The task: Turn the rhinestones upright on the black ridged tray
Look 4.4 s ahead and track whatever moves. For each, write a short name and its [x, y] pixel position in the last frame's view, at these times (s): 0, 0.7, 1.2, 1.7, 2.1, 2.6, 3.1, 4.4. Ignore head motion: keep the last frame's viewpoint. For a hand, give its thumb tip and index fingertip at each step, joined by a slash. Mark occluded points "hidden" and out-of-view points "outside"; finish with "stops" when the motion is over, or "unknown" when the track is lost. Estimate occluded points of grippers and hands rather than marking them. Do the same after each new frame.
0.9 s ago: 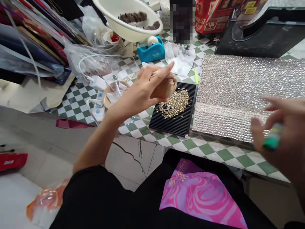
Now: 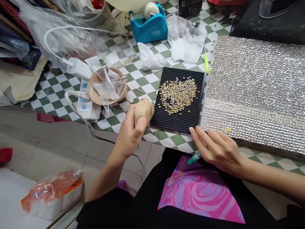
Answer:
beige cloth pad: [143, 111] [141, 96] [192, 85] [192, 91] [190, 99] [191, 89] [190, 87] [197, 89]
green rhinestone picker pen: [206, 148] [211, 156] [222, 161] [221, 160] [220, 159] [220, 159] [222, 159] [222, 158]
left hand: [143, 117]/[147, 106] [151, 108]/[141, 81] [192, 98]/[200, 78] [188, 103]/[197, 84] [186, 111]/[197, 93] [188, 102]/[198, 83] [188, 100]/[198, 81] [197, 100]/[206, 82]
right hand: [199, 137]/[192, 130] [203, 143]/[195, 133] [212, 147]/[205, 140] [211, 147]/[204, 140] [209, 147]/[203, 141] [209, 147]/[203, 141] [209, 148]/[204, 143] [209, 147]/[204, 144]

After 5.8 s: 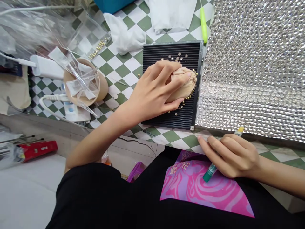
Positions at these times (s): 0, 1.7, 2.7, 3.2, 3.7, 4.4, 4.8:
beige cloth pad: [181, 84] [128, 40] [116, 36] hidden hidden hidden hidden
green rhinestone picker pen: [221, 158] outside [278, 62] [268, 91] [264, 97] [301, 83] [262, 73]
left hand: [176, 98]/[191, 75] [137, 51]/[118, 24] [129, 48]/[112, 4] unknown
right hand: [207, 141]/[200, 141] [280, 124]/[276, 121] [240, 68]/[245, 44] [235, 96]/[239, 72] [237, 95]/[246, 76] [263, 85]/[274, 58] [240, 81]/[252, 49]

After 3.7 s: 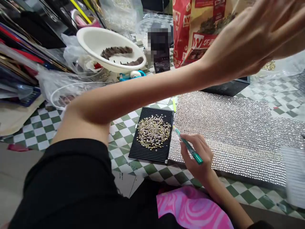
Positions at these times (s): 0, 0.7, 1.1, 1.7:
beige cloth pad: [184, 79] [233, 63] hidden hidden
green rhinestone picker pen: [189, 146] [196, 143] [190, 136] [187, 133]
left hand: [270, 52]/[233, 43] [180, 64]/[190, 50] [149, 108]/[156, 108] [147, 114]/[154, 115]
right hand: [182, 144]/[181, 138] [190, 141]/[187, 134] [185, 137]/[185, 127] [179, 132]/[178, 128]

